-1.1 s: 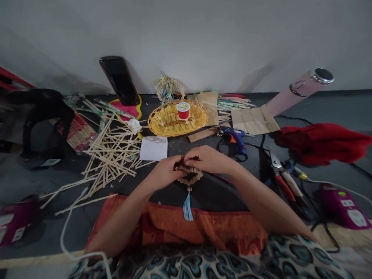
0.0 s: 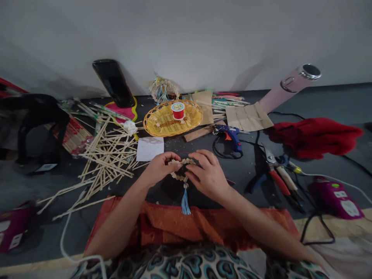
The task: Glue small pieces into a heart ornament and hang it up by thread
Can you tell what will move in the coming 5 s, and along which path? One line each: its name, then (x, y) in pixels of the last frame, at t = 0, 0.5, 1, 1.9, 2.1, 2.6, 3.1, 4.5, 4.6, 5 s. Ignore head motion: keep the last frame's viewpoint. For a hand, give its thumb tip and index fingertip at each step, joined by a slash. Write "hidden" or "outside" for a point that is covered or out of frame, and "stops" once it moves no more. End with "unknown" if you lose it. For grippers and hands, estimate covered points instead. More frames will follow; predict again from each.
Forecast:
length of thin red thread: (183, 160) hidden hidden (184, 164) (183, 164) (180, 160) (188, 147) (183, 154) (183, 152) (179, 159)
left hand: (183, 166)/(181, 161) (182, 167)/(181, 162) (182, 165)/(181, 163) (180, 164)/(183, 164) (179, 165)/(182, 166) (178, 164)/(179, 166) (178, 161)/(180, 164) stops
right hand: (190, 172)/(187, 170) (188, 172)/(186, 174) (187, 170)/(185, 172) (191, 167)/(190, 170) (189, 166)/(188, 169) (186, 159)/(184, 161) (198, 139)/(193, 137) (188, 149)/(185, 148) (189, 146)/(186, 141) (187, 172)/(187, 168)

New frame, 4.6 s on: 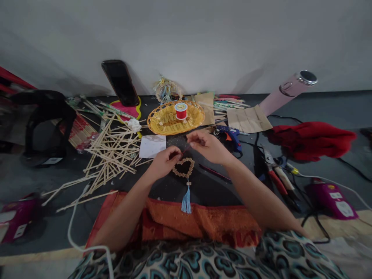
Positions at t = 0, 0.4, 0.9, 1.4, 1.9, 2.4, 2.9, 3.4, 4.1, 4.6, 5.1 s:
length of thin red thread: (185, 150) (181, 156) (182, 155) (180, 152) (179, 152) (178, 153) (178, 156) (183, 151) (180, 141) (179, 139) (181, 146)
left hand: (181, 156)/(182, 157) (180, 156)/(181, 155) (181, 153)/(182, 152) (178, 147)/(178, 146) (175, 144)/(175, 144) (176, 143)/(175, 143) (177, 146)/(176, 146) (180, 145)/(178, 146) (181, 142)/(179, 144) (183, 140)/(181, 142) (180, 143)/(179, 143)
right hand: (191, 144)/(188, 140) (188, 169)/(188, 165) (182, 177)/(184, 176) (182, 177)/(184, 177) (182, 177)/(183, 177) (181, 177)/(184, 177) (184, 176)/(184, 172) (204, 143)/(202, 144) (183, 129)/(176, 128) (178, 131)/(171, 130) (184, 147)/(179, 148)

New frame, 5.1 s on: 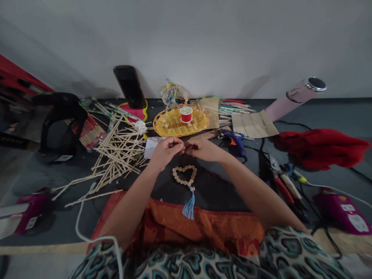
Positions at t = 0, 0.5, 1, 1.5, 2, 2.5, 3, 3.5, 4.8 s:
length of thin red thread: (185, 149) (183, 150) (184, 148) (184, 158) (186, 165) (184, 164) (177, 161) hidden (184, 168)
left hand: (185, 145)/(184, 145) (179, 148)/(181, 148) (180, 148)/(182, 148) (175, 174)/(174, 175) (183, 190)/(184, 191) (179, 184)/(181, 184) (166, 154)/(172, 151) (178, 162)/(188, 161) (179, 167)/(180, 168)
right hand: (188, 150)/(184, 151) (185, 153)/(186, 155) (187, 145)/(185, 147) (192, 146)/(191, 147) (188, 144)/(188, 145) (189, 150)/(186, 148) (188, 171)/(184, 168) (183, 176)/(183, 177) (190, 177)/(189, 176)

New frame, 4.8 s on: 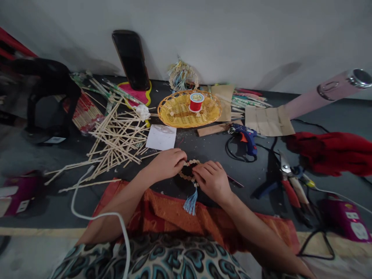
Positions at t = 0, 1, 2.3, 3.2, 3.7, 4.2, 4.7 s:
length of thin red thread: (189, 162) (189, 162) (186, 158) (184, 156) (185, 157) (185, 157) (190, 177)
left hand: (184, 161)/(185, 162) (187, 164)/(185, 163) (181, 157)/(183, 160) (177, 155)/(179, 157) (180, 155)/(180, 157) (178, 154)/(181, 156) (185, 152)/(188, 151)

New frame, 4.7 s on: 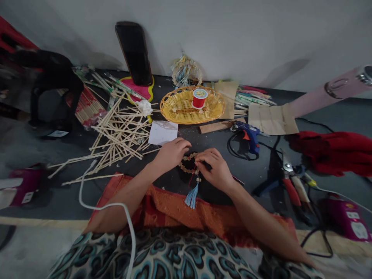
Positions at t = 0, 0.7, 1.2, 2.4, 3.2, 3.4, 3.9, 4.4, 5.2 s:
wooden heart ornament with blue tassel: (191, 167) (203, 170) (202, 167) stops
length of thin red thread: (192, 174) (196, 140) (204, 147) (194, 163) (200, 142) (198, 143) (199, 146) (195, 150) (199, 146)
left hand: (187, 149)/(190, 148) (196, 141)/(196, 134) (186, 146)/(191, 148) (191, 145)/(188, 146) (199, 149)/(201, 143) (202, 149)/(201, 147) (200, 147)/(198, 147) (199, 149)/(196, 145) (197, 145)/(200, 144)
right hand: (198, 162)/(196, 162) (198, 135)/(197, 136) (207, 152)/(205, 153) (197, 178)/(193, 179) (204, 141)/(203, 141) (201, 138)/(199, 137) (201, 143)/(196, 143) (197, 156)/(195, 157) (202, 148)/(198, 147)

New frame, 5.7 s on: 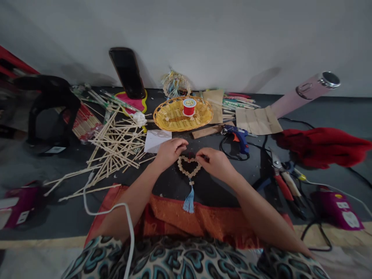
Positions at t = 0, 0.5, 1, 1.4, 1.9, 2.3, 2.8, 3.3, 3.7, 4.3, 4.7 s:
length of thin red thread: (191, 155) (190, 161) (189, 159) (188, 159) (191, 147) (187, 143) (190, 142) (185, 145) (185, 145) (190, 141) (188, 142)
left hand: (186, 148)/(189, 145) (185, 147)/(187, 146) (182, 145)/(186, 146) (179, 145)/(184, 146) (185, 144)/(187, 140) (187, 143)/(186, 139) (186, 142)/(187, 139) (186, 148)/(185, 126) (186, 147)/(185, 125) (188, 145)/(189, 136) (192, 147)/(192, 147)
right hand: (200, 158)/(197, 159) (199, 180)/(197, 181) (199, 184)/(194, 187) (200, 184)/(193, 186) (196, 143)/(195, 145) (190, 136)/(187, 135) (197, 138)/(193, 136) (189, 145)/(184, 145) (188, 145)/(184, 143) (196, 142)/(193, 143) (188, 135)/(184, 131)

